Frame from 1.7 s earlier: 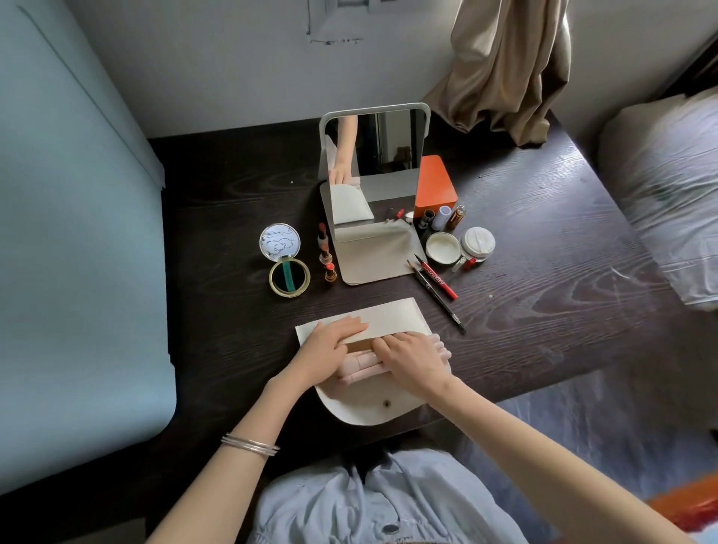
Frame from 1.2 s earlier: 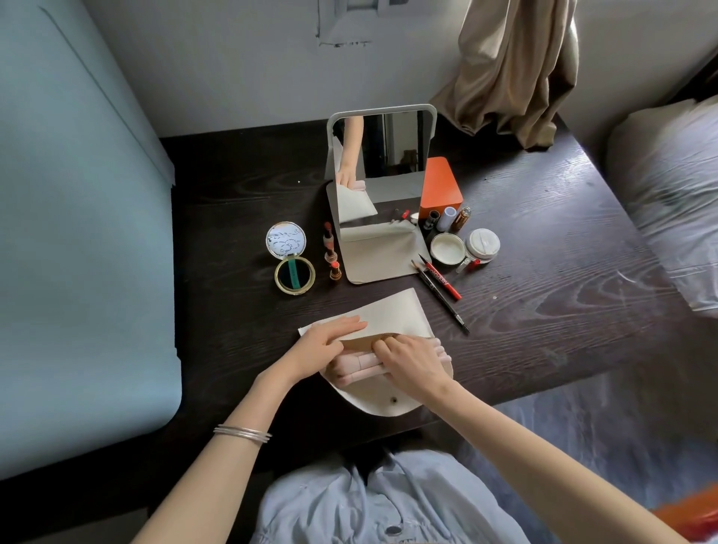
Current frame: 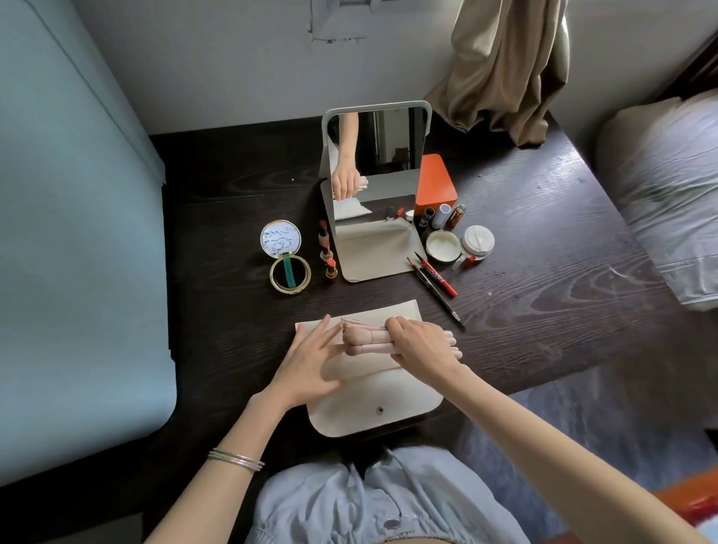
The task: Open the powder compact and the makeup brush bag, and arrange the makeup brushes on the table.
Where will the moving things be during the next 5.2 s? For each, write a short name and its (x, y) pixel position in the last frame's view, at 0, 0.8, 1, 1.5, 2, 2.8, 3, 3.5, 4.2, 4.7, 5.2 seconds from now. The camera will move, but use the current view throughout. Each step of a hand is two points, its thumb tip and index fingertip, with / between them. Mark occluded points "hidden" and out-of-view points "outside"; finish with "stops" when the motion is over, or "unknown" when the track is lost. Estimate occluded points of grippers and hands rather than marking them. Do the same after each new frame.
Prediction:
white makeup brush bag: (369, 367) (372, 349) stops
bunch of pink makeup brushes: (393, 339) (380, 335) (379, 334) (380, 334) (381, 336) (362, 349) (358, 350) (357, 351) (359, 350) (361, 349) (366, 349)
thin pink makeup brush: hidden hidden hidden hidden hidden hidden hidden hidden (393, 334) (405, 337) (411, 343)
left hand: (343, 376)/(355, 338) (341, 355)/(342, 333) (335, 356)/(342, 339) (334, 353)/(342, 337) (371, 370)/(374, 368) (348, 348)/(346, 350) (337, 340)/(332, 342) (343, 345)/(323, 328) (355, 362)/(362, 346) (375, 364)/(387, 330) (372, 365)/(381, 341)
right hand: (392, 342)/(392, 328) (388, 365)/(384, 343) (390, 376)/(386, 348) (381, 349)/(387, 320) (389, 353)/(394, 320) (369, 357)/(379, 345) (369, 352)/(383, 346) (372, 348)/(392, 343) (387, 346)/(398, 352) (394, 352)/(407, 361) (403, 362)/(414, 367)

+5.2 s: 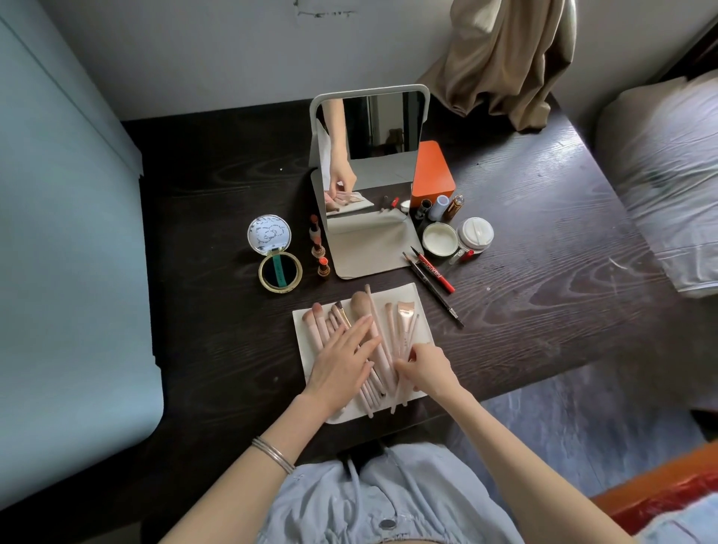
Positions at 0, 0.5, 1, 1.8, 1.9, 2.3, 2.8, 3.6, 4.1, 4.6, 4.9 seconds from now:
thin pink makeup brush: (408, 343) (420, 330) (426, 335) (417, 338) (419, 338) (424, 327) (421, 329) (437, 334) (415, 333) stops
left hand: (368, 366)/(376, 341) (384, 357)/(391, 337) (398, 361)/(413, 341) (390, 361)/(399, 330) (380, 366)/(387, 334) (371, 363)/(376, 331) (363, 360)/(372, 333) (332, 364)/(345, 344) stops
right hand: (399, 363)/(411, 369) (406, 347)/(417, 347) (409, 349)/(429, 356) (408, 353)/(421, 354) (409, 352)/(423, 352) (412, 340)/(427, 345) (413, 332)/(420, 336) (439, 333)/(444, 333) (417, 333)/(422, 340) (416, 334)/(425, 337) (412, 333)/(424, 335)

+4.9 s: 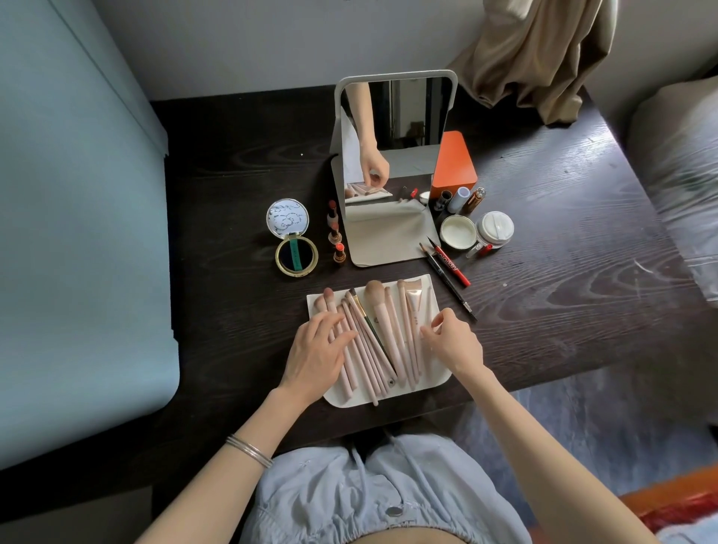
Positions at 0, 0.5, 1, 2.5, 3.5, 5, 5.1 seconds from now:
left hand: (340, 349)/(353, 331) (337, 352)/(349, 332) (365, 365)/(371, 345) (374, 381)/(361, 343) (345, 357)/(351, 334) (386, 362)/(396, 334) (382, 357)/(390, 332)
right hand: (424, 324)/(436, 327) (429, 323)/(437, 323) (419, 322)/(423, 321) (373, 330)/(383, 323) (372, 331)/(384, 326) (434, 326)/(439, 326) (436, 326)/(441, 323)

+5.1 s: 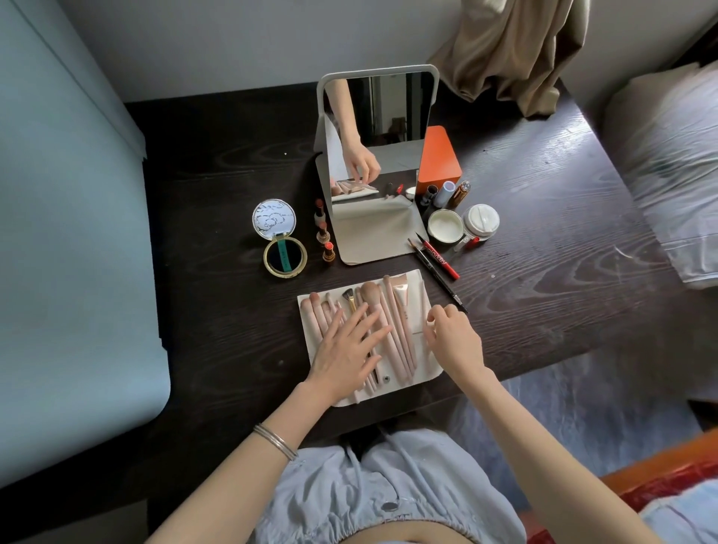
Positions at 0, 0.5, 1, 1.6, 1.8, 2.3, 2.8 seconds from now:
left hand: (377, 354)/(383, 329) (368, 356)/(371, 331) (366, 355)/(369, 330) stops

